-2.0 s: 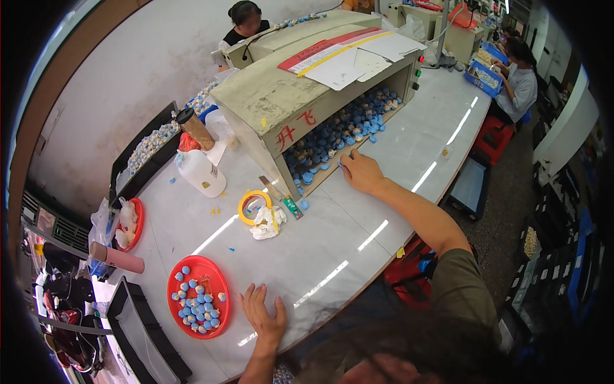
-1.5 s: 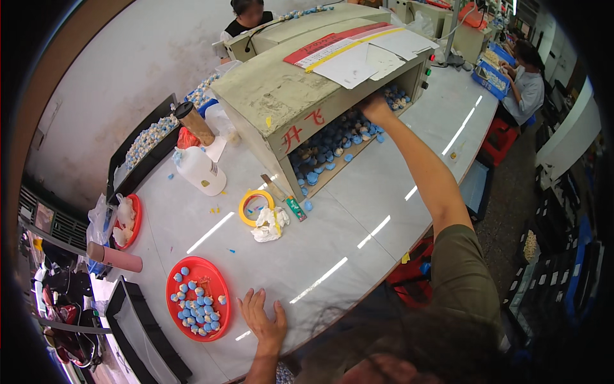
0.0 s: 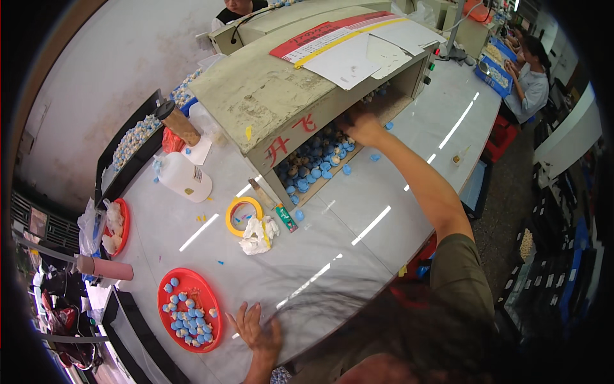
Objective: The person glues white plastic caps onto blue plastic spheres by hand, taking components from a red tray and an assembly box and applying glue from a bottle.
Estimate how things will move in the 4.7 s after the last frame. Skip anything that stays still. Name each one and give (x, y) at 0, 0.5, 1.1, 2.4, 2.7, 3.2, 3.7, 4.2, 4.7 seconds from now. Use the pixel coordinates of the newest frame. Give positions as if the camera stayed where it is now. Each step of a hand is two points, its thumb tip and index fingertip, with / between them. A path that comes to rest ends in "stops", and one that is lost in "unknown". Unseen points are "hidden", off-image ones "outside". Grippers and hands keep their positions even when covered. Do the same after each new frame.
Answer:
blue plastic cap: (299, 215) (299, 215) (299, 215) (299, 215) (299, 215) (313, 213) (326, 212) hidden hidden
right hand: (338, 124)/(341, 101) (354, 163)/(353, 146) (376, 104)/(382, 95) (336, 131)/(345, 114) (321, 177)/(324, 165) (300, 203)/(298, 182) (328, 202)/(325, 182) (323, 199)/(329, 186) (381, 111)/(382, 104)

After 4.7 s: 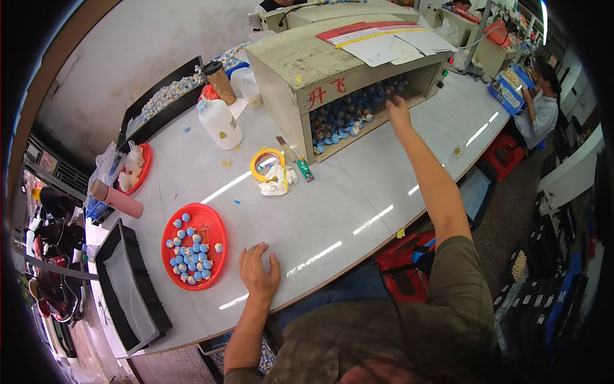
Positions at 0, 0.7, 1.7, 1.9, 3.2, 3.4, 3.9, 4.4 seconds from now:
small translucent glue bottle: (457, 152) hidden (348, 192) (318, 222) (308, 248) (310, 253) (310, 258) (308, 258)
blue and white plastic sphere: hidden hidden (289, 234) (286, 240) (293, 249) stops
left hand: (270, 256)/(263, 246) (324, 177)/(328, 165) (285, 231)/(285, 227) (286, 238)/(288, 231) (294, 254)/(294, 243) stops
right hand: (388, 99)/(390, 94) (445, 141)/(457, 143) (345, 195)/(345, 182) (320, 223)/(320, 207) (311, 250)/(308, 239) (309, 253)/(308, 243) (307, 258)/(306, 247) (304, 257)/(304, 246)

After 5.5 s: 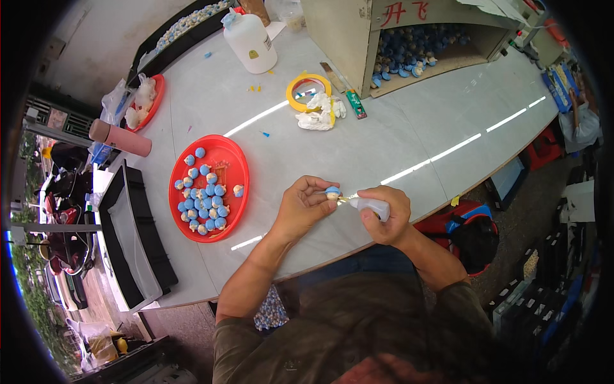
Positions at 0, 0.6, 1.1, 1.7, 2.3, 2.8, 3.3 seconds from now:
small translucent glue bottle: (372, 206) (372, 205) (405, 172) (485, 140) (477, 136) stops
blue and white plastic sphere: (333, 193) (331, 192) (330, 191) (322, 187) (327, 183) (320, 175) (324, 173)
left hand: (336, 202)/(330, 184) (335, 201)/(329, 184) (332, 198)/(328, 182) (325, 190)/(323, 181) (330, 186)/(324, 178) (323, 177)/(317, 170) (314, 172)/(319, 169)
right hand: (365, 208)/(365, 192) (364, 206)/(365, 192) (401, 178)/(403, 157) (479, 132)/(490, 132) (393, 80)/(393, 71) (338, 170)/(329, 155) (333, 170)/(327, 160)

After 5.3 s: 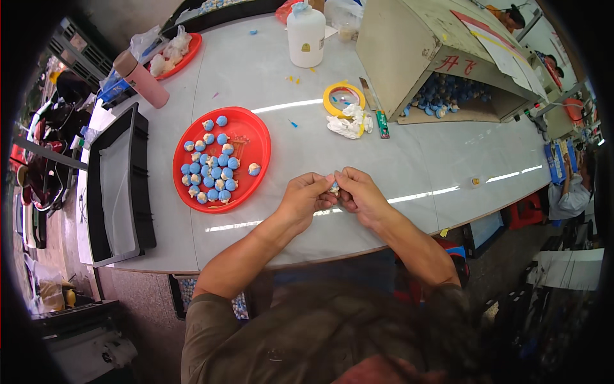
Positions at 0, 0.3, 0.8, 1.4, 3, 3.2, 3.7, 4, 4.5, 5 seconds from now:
blue and white plastic sphere: (334, 187) (333, 188) (334, 186) (336, 175) (339, 181) stops
left hand: (331, 176)/(329, 185) (329, 176)/(328, 185) (329, 174)/(330, 181) (328, 170)/(329, 167) (344, 184)/(343, 179) (338, 180)/(337, 175) stops
right hand: (337, 171)/(346, 186) (337, 172)/(346, 186) (339, 169)/(346, 183) (349, 171)/(344, 169) (352, 180)/(348, 176) (346, 179)/(343, 174) (347, 183)/(343, 178) stops

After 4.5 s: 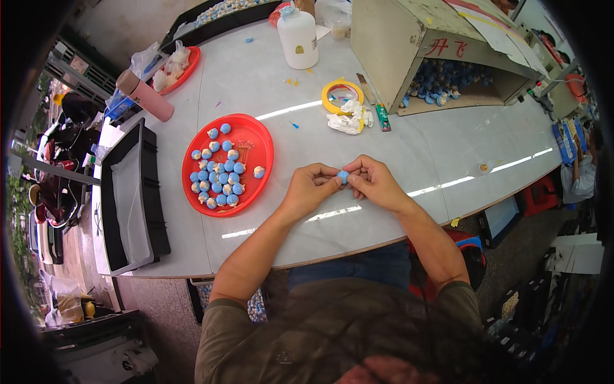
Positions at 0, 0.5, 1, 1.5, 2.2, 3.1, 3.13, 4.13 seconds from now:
small translucent glue bottle: (484, 168) (484, 168) (484, 168) (484, 168) (484, 168) (484, 168) (484, 168) (418, 159)
blue and white plastic sphere: (342, 177) (343, 179) (343, 177) (340, 174) (299, 158) (252, 150) stops
blue plastic cap: (343, 176) (343, 178) (343, 176) (340, 173) (300, 158) (253, 150) stops
left hand: (340, 178)/(341, 174) (341, 181)/(341, 176) (340, 179)/(340, 173) (335, 167)/(335, 164) (307, 163)/(298, 152) (359, 190)/(360, 168) (358, 191)/(359, 171) (346, 185)/(347, 177)
right hand: (350, 177)/(347, 173) (350, 180)/(347, 176) (350, 178)/(347, 174) (349, 171)/(347, 174) (382, 142)/(380, 138) (364, 181)/(358, 164) (363, 183)/(358, 167) (411, 164)/(414, 154)

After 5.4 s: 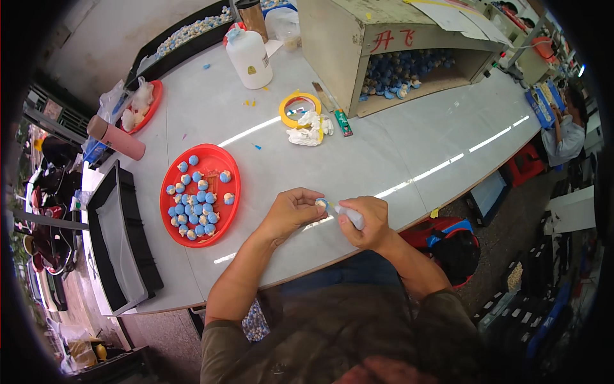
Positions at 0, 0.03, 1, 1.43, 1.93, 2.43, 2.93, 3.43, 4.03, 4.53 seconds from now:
small translucent glue bottle: (352, 217) (352, 218) (348, 219) (350, 221) (365, 218) (359, 214) (361, 211) (402, 177) (456, 162) (456, 162)
blue and white plastic sphere: (321, 204) (321, 203) (319, 204) (319, 204) (318, 200) (322, 200) (321, 198) (320, 196) (311, 192) (308, 186)
left hand: (323, 207)/(323, 198) (323, 206)/(323, 198) (322, 207)/(322, 198) (321, 206)/(320, 198) (319, 204)/(318, 194) (325, 209)/(321, 192) (323, 207)/(319, 190) (323, 203)/(320, 187) (315, 195)/(313, 185) (312, 188)/(307, 180)
right hand: (343, 213)/(347, 203) (344, 214)/(347, 204) (341, 216)/(344, 205) (341, 217)/(346, 207) (355, 216)/(357, 205) (350, 213)/(350, 203) (352, 209)/(353, 200) (397, 180)/(399, 167) (449, 156)/(461, 153) (391, 99)/(394, 91)

